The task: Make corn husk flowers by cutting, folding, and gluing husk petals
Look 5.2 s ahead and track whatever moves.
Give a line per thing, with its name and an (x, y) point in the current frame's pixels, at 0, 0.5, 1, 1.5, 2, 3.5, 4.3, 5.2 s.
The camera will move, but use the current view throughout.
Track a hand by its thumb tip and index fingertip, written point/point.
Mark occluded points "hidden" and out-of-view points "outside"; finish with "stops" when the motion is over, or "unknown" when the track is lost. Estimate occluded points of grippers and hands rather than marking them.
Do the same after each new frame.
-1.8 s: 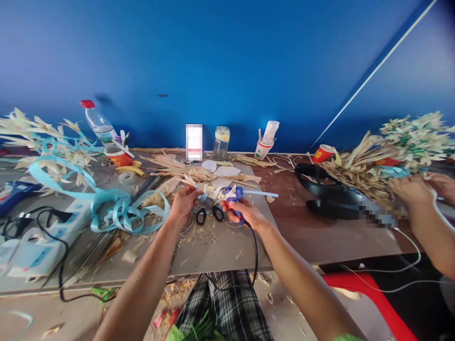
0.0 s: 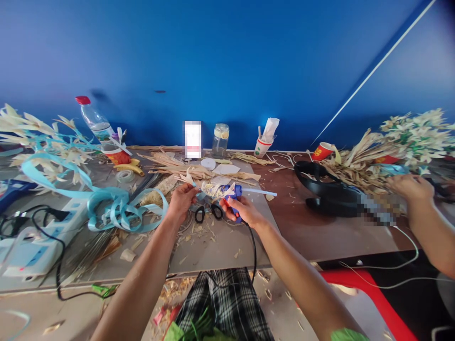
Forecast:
blue hot glue gun: (233, 192) (233, 191) (233, 191) (233, 190) (233, 190) (239, 190) (249, 188) (249, 188)
small corn husk flower: (189, 179) (189, 178) (189, 178) (190, 178) (189, 178) (183, 173) (184, 181) (202, 172)
right hand: (228, 199)/(222, 206) (229, 198)/(222, 205) (229, 198)/(223, 205) (230, 197)/(223, 204) (229, 198)/(223, 205) (243, 195)/(249, 185) (202, 196)/(207, 199) (227, 181)/(226, 173)

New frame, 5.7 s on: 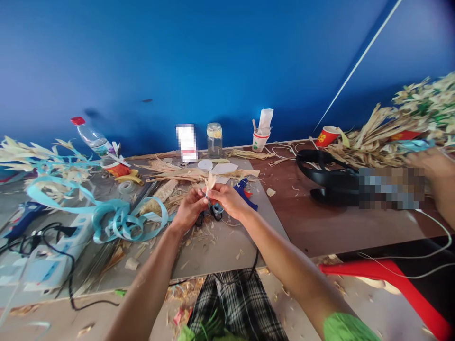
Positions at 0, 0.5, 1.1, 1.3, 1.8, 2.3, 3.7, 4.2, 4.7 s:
small corn husk flower: (210, 184) (219, 182) (213, 186) (209, 180) (219, 181) (233, 172) (211, 150) stops
left hand: (209, 200)/(202, 196) (203, 192)/(209, 197) (207, 198)/(204, 200) (205, 196)/(202, 198) (207, 196)/(207, 196) (199, 190)/(198, 193) (195, 190)/(202, 201) (191, 187)/(198, 197) (184, 188)/(187, 187)
right hand: (206, 192)/(207, 196) (213, 186)/(214, 191) (212, 188)/(211, 188) (208, 194)/(208, 191) (210, 189)/(210, 189) (220, 177)/(221, 178) (207, 156)/(209, 160) (207, 158)/(211, 162) (210, 185)/(211, 180)

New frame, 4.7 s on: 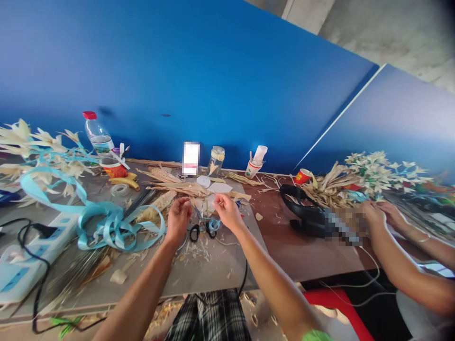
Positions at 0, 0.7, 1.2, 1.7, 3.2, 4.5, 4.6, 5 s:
bundle of dried corn husks: (178, 184) (178, 184) (178, 184) (178, 184) (213, 166) (220, 168) (215, 170) (234, 166)
long single corn husk leaf: hidden hidden hidden hidden hidden (191, 181) (195, 178) (183, 208)
left hand: (191, 201)/(191, 200) (186, 201)/(184, 198) (186, 200)/(187, 199) (186, 198)/(187, 201) (208, 205)/(220, 202) (210, 202)/(211, 198) (213, 203)/(210, 199) (216, 207)/(216, 205)
right hand: (213, 203)/(213, 197) (226, 200)/(226, 191) (227, 200)/(223, 197) (222, 199)/(219, 198) (227, 206)/(220, 200) (218, 198)/(221, 195) (215, 201)/(221, 193) (224, 198)/(227, 192)

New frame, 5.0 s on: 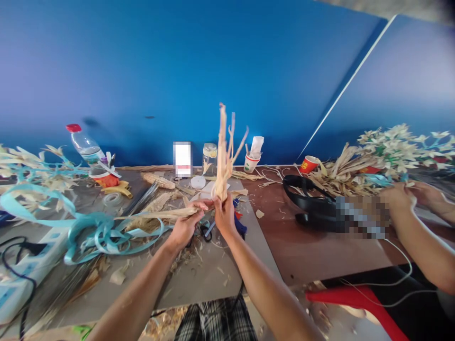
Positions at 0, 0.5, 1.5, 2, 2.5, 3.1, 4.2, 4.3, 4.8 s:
bundle of dried corn husks: (224, 163) (219, 179) (240, 189) (223, 173) (205, 179) (185, 185) stops
long single corn husk leaf: (167, 214) (175, 203) (188, 205) (200, 229) (172, 196) (171, 195) (168, 196) (168, 197) (172, 192)
left hand: (204, 209)/(204, 207) (200, 209)/(205, 206) (213, 216)/(218, 216) (203, 229)/(210, 235) (187, 203)/(192, 194) (184, 201)/(190, 194) (176, 196)/(184, 187) (183, 199)/(190, 190) (197, 205)/(201, 204)
right hand: (214, 198)/(218, 192) (224, 188)/(211, 200) (245, 184)/(233, 192) (237, 190)/(218, 205) unknown

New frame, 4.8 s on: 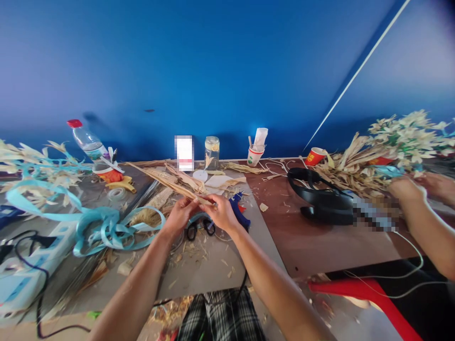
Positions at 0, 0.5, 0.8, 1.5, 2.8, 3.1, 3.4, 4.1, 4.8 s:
long single corn husk leaf: (174, 186) (176, 191) (176, 193) (203, 200) (190, 186) (182, 183) (181, 191) (149, 198) (132, 205)
left hand: (200, 199)/(204, 198) (203, 201)/(203, 208) (204, 202)/(206, 206) (211, 209)/(206, 215) (199, 200)/(200, 201) (193, 195)/(195, 198) (196, 196)/(197, 200) (186, 191)/(185, 194) (167, 186)/(168, 188)
right hand: (201, 205)/(201, 201) (209, 194)/(211, 207) (210, 195)/(214, 208) (203, 201)/(207, 207) (221, 187)/(215, 196) (202, 201)/(203, 203) (211, 193)/(215, 202) (222, 189)/(221, 190) (204, 212)/(203, 214)

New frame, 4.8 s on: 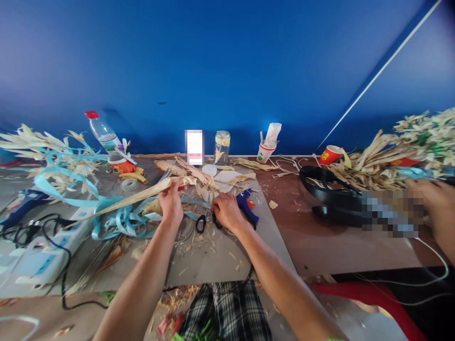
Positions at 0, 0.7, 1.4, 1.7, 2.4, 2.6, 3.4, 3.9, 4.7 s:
long single corn husk leaf: (144, 194) (140, 195) (153, 189) (154, 189) (152, 188) (153, 188) (157, 186) (159, 185) (182, 186)
black-handled scissors: (207, 220) (207, 220) (207, 220) (207, 220) (210, 217) (211, 216) (208, 218) (207, 219) (210, 208)
short light blue ribbon piece: hidden (214, 197) (220, 190) (226, 184) hidden hidden hidden hidden hidden
left hand: (178, 178)/(178, 180) (181, 179)/(181, 181) (194, 182)/(193, 186) (194, 182)/(194, 185) (191, 182)/(192, 188) (193, 182)/(194, 187) (196, 183)/(196, 187) (198, 184)/(197, 188) (202, 187)/(205, 188)
right hand: (213, 205)/(212, 207) (228, 189)/(231, 179) (225, 190)/(224, 193) (235, 184)/(234, 182) (210, 209)/(208, 207) (214, 210)/(214, 206) (217, 215)/(213, 208) (215, 217)/(214, 212) (222, 198)/(217, 195)

